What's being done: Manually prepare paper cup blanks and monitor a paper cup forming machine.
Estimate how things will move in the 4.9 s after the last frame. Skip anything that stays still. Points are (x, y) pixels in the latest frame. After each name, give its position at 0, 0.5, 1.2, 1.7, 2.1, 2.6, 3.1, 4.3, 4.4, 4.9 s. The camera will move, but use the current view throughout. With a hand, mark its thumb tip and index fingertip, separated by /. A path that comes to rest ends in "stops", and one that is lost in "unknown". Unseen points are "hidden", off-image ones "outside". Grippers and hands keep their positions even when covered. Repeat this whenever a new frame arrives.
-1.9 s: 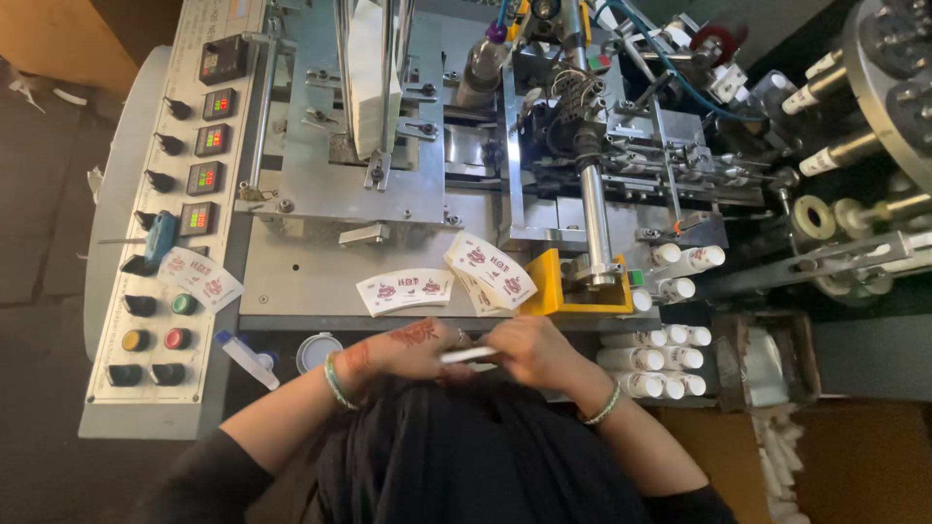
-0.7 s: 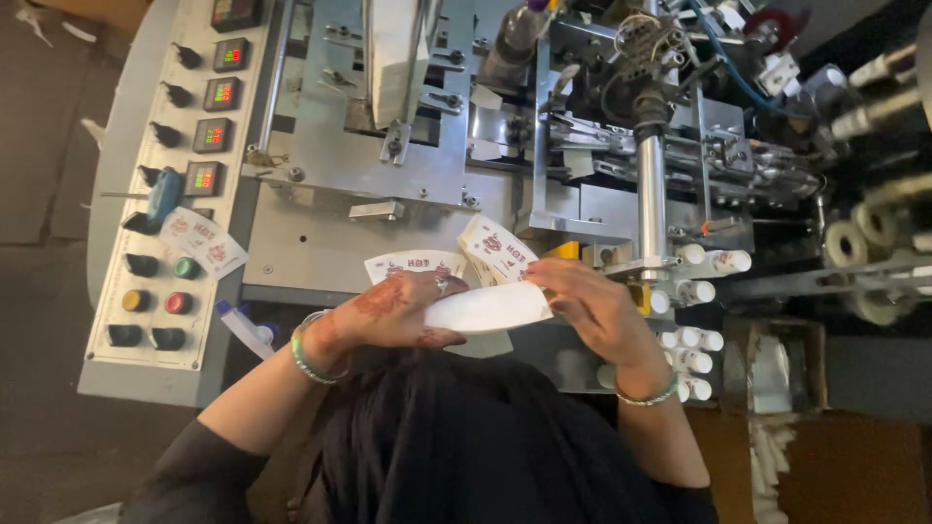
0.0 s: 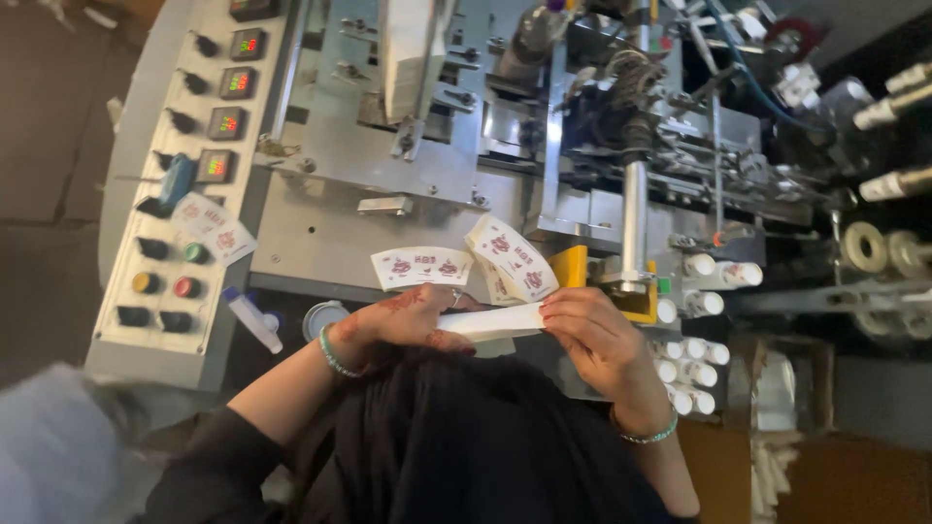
thin bundle of paper cup blanks: (492, 322) (437, 261) (425, 270) (416, 267) (416, 267) (416, 267) hidden hidden hidden hidden
thin bundle of paper cup blanks: hidden hidden (503, 248) (475, 335) (507, 386) (492, 406) (445, 274) hidden hidden hidden
thin bundle of paper cup blanks: hidden hidden hidden hidden hidden hidden hidden (463, 291) (460, 294) (456, 337)
left hand: (468, 354)/(478, 312) (428, 270)/(399, 239) (411, 292)/(400, 252) (475, 351)/(476, 357) (519, 418)/(496, 403) (481, 420)/(482, 394) (452, 290)/(436, 275) (440, 308)/(443, 317) (446, 310)/(450, 314) (439, 353)/(434, 346)
right hand: (547, 329)/(550, 320) (465, 270)/(458, 248) (506, 274)/(517, 257) (492, 364)/(498, 347) (532, 410)/(522, 393) (509, 426)/(495, 402) (474, 274)/(454, 257) (479, 318)/(488, 303) (479, 322)/(490, 315) (474, 347)/(477, 329)

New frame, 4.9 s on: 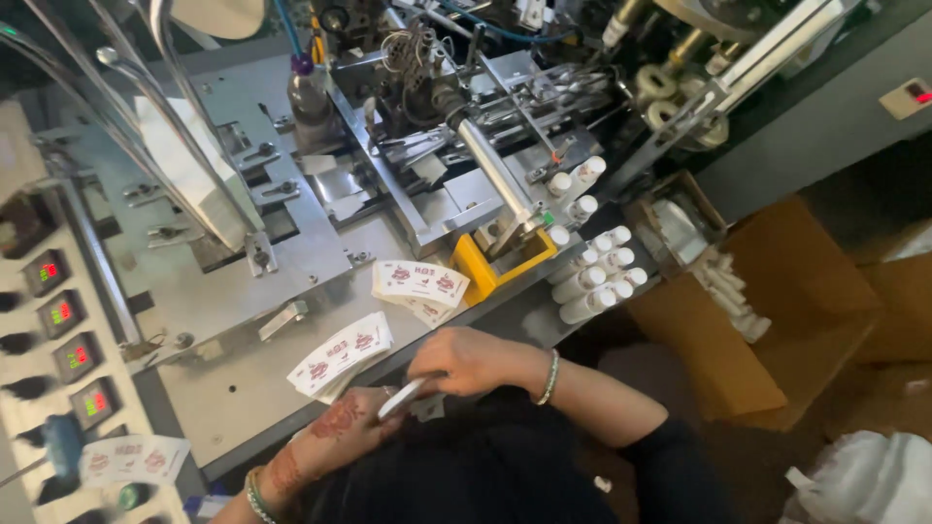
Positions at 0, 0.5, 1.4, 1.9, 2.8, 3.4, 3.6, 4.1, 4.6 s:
stack of printed paper cup blanks: (341, 355) (341, 355) (341, 355) (357, 363) (312, 344) (315, 296) (294, 274) (287, 288) outside
thin bundle of paper cup blanks: (403, 396) (384, 431) (334, 341) hidden hidden hidden hidden hidden hidden
left hand: (400, 419)/(393, 416) (406, 453)/(393, 432) (331, 350)/(334, 365) (357, 378)/(330, 344) (317, 365)/(304, 333) (288, 309)/(278, 289) (326, 304)/(323, 244) (269, 309)/(208, 261) (203, 403)/(199, 399)
right hand: (422, 393)/(415, 376) (413, 435)/(411, 428) (345, 343)/(328, 325) (369, 368)/(355, 333) (328, 372)/(296, 300) (341, 317)/(336, 289) (345, 303)/(332, 291) (333, 300)/(320, 280) outside

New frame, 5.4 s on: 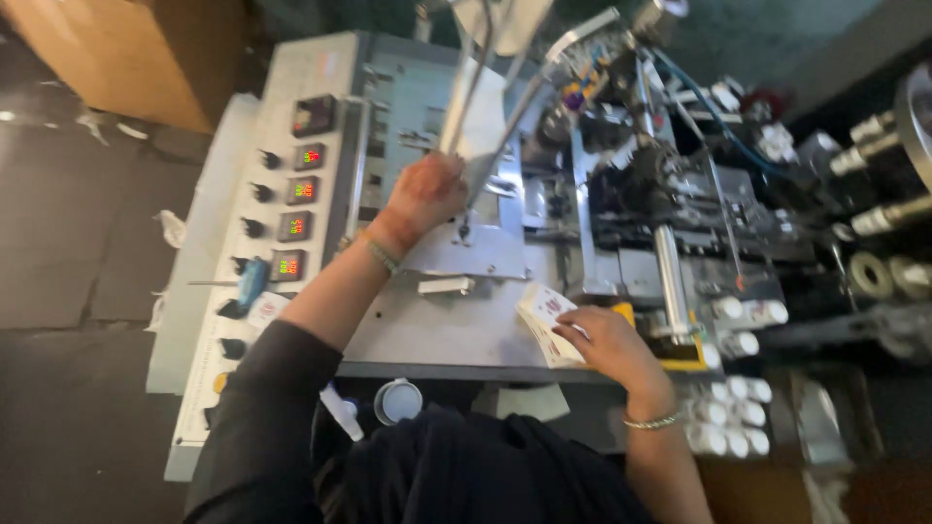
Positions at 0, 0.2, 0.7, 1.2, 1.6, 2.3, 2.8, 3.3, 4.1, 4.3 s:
stack of printed paper cup blanks: hidden (557, 320) (566, 337) (499, 429) (509, 427) (510, 388) (468, 351) stops
thin bundle of paper cup blanks: hidden hidden hidden hidden hidden hidden (569, 320) (517, 410) (505, 408) (491, 404)
left hand: (455, 176)/(450, 182) (463, 201)/(452, 206) (508, 381)/(513, 371) (502, 447)/(497, 431) (496, 443)/(494, 411) (512, 391)/(503, 380) (465, 344)/(463, 336) (502, 430)/(502, 416) (506, 426)/(495, 397) (490, 419)/(483, 397)
right hand: (560, 330)/(563, 322) (562, 337)/(569, 324) (572, 367)/(580, 340) (522, 432)/(518, 417) (522, 453)/(505, 413) (529, 390)/(525, 371) (570, 344)/(584, 330) (537, 432)/(542, 400) (499, 389)/(523, 386) (485, 381)/(505, 389)

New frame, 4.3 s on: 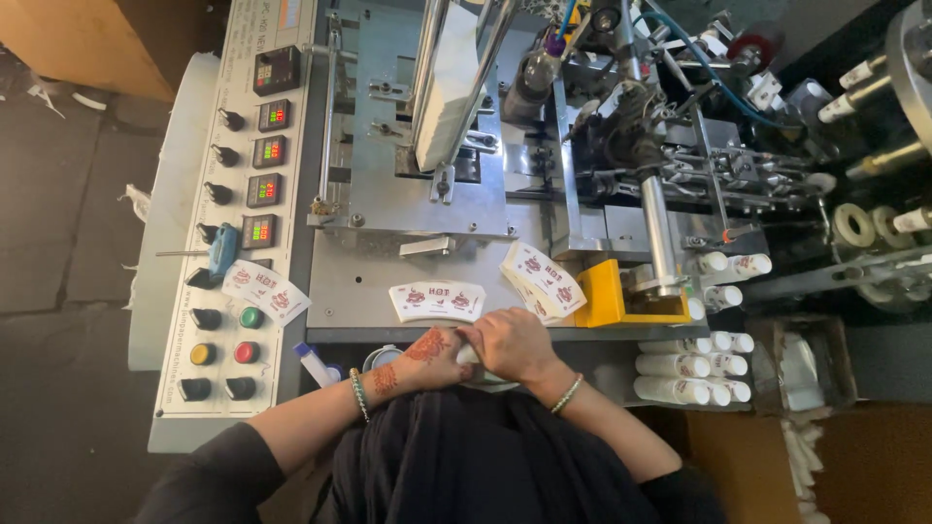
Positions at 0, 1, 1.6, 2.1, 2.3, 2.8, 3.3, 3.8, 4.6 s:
thin bundle of paper cup blanks: (469, 354) (447, 296) (438, 296) (438, 296) (438, 296) (438, 296) hidden hidden hidden
thin bundle of paper cup blanks: hidden (534, 268) (494, 315) (485, 370) (475, 359) (468, 364) (451, 299) stops
thin bundle of paper cup blanks: hidden hidden hidden hidden hidden hidden hidden (540, 277) (474, 365)
left hand: (471, 370)/(463, 349) (439, 320)/(425, 289) (476, 335)/(479, 340) (483, 392)/(465, 382) (483, 390)/(470, 374) (454, 380)/(452, 358) (452, 320)/(436, 290) (457, 308)/(450, 289) (468, 386)/(477, 366)
right hand: (461, 332)/(482, 338) (540, 289)/(549, 273) (516, 341)/(526, 323) (499, 380)/(494, 364) (499, 370)/(488, 357) (484, 375)/(475, 350) (461, 308)/(465, 287) (544, 300)/(556, 282) (494, 376)/(497, 364)

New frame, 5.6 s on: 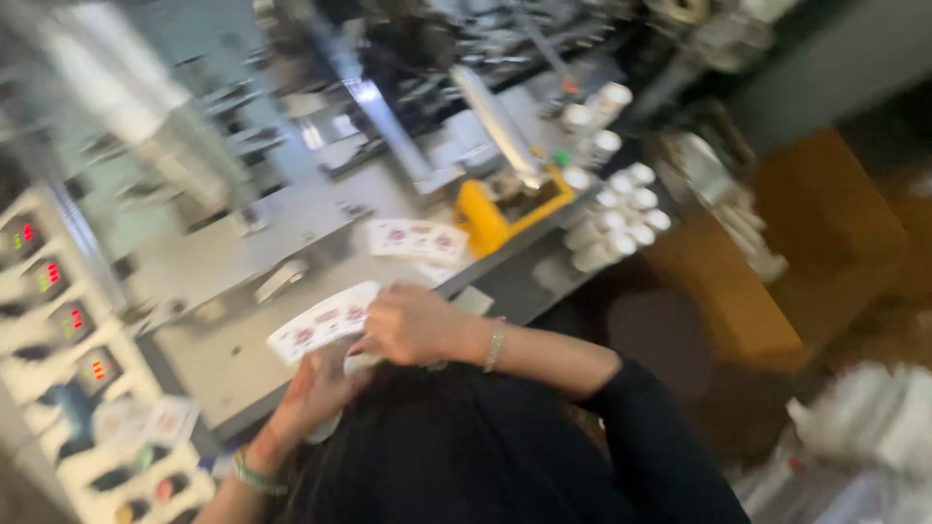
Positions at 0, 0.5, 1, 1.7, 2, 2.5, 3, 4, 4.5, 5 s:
stack of printed paper cup blanks: (325, 323) (325, 323) (325, 323) (325, 323) (325, 323) (325, 323) (325, 323) (322, 301) stops
pile of printed paper cup blanks: (417, 243) (417, 243) (417, 243) (417, 243) (417, 243) (417, 243) (417, 243) (406, 281) (386, 344) (390, 326)
thin bundle of paper cup blanks: (363, 358) (328, 310) (326, 312) (301, 310) (301, 310) (301, 310) hidden hidden hidden hidden
thin bundle of paper cup blanks: hidden hidden (411, 237) (392, 336) (384, 355) (391, 350) (327, 306) hidden hidden hidden
left hand: (367, 374)/(369, 345) (341, 336)/(302, 308) (325, 326)/(312, 306) (381, 364)/(381, 355) (403, 378)/(394, 361) (388, 367)/(382, 351) (326, 324)/(308, 303) (340, 334)/(324, 326) (394, 337)/(374, 322) (388, 340)/(387, 322)
right hand: (362, 357)/(385, 338) (353, 304)/(348, 282) (431, 260)/(434, 240) (410, 344)/(398, 327) (406, 362)/(390, 354) (404, 351)/(384, 343) (346, 307)/(327, 286) (437, 302)/(442, 285) (435, 336)/(424, 333) (421, 323)/(400, 307)

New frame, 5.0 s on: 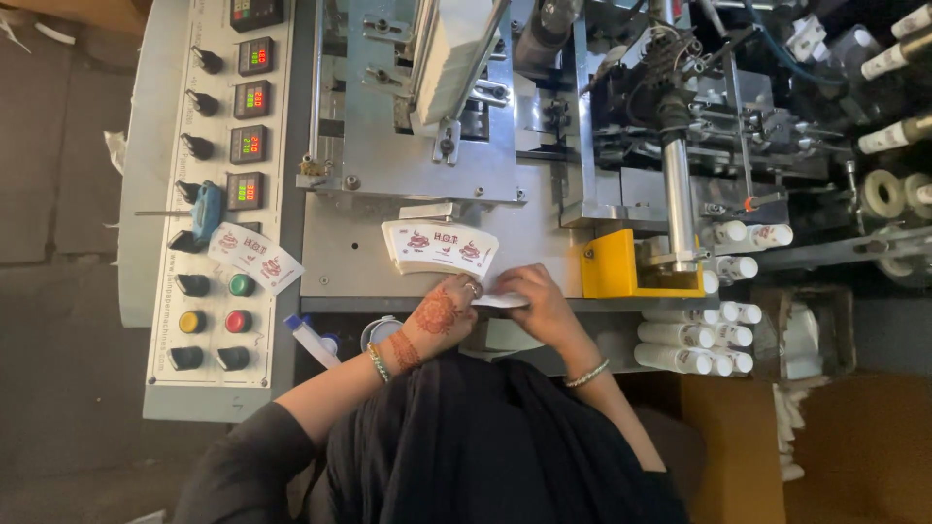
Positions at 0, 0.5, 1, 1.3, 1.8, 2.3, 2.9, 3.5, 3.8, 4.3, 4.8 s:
stack of printed paper cup blanks: (440, 247) (440, 247) (440, 247) (440, 247) (445, 248) (455, 265) (516, 248) (504, 262) (507, 273) (542, 268) (521, 314)
pile of printed paper cup blanks: (495, 300) (480, 316) (457, 345) (450, 334) hidden hidden hidden hidden hidden hidden hidden
left hand: (471, 310)/(479, 294) (471, 326)/(473, 312) (465, 358)/(461, 327) (453, 344)/(450, 329) (430, 249)/(427, 217) (434, 297)/(442, 247) (492, 271)/(497, 228) (487, 274)/(489, 237) (490, 278)/(493, 246) (593, 374)/(621, 340) (519, 326)/(542, 267)
right hand: (507, 312)/(500, 289) (498, 323)/(489, 307) (495, 348)/(474, 320) (480, 338)/(469, 320) (456, 259)/(462, 219) (460, 293)/(467, 245) (528, 274)/(542, 215) (512, 306)/(542, 213) (499, 316)/(521, 240) (560, 338)/(566, 310) (536, 331)/(535, 312)

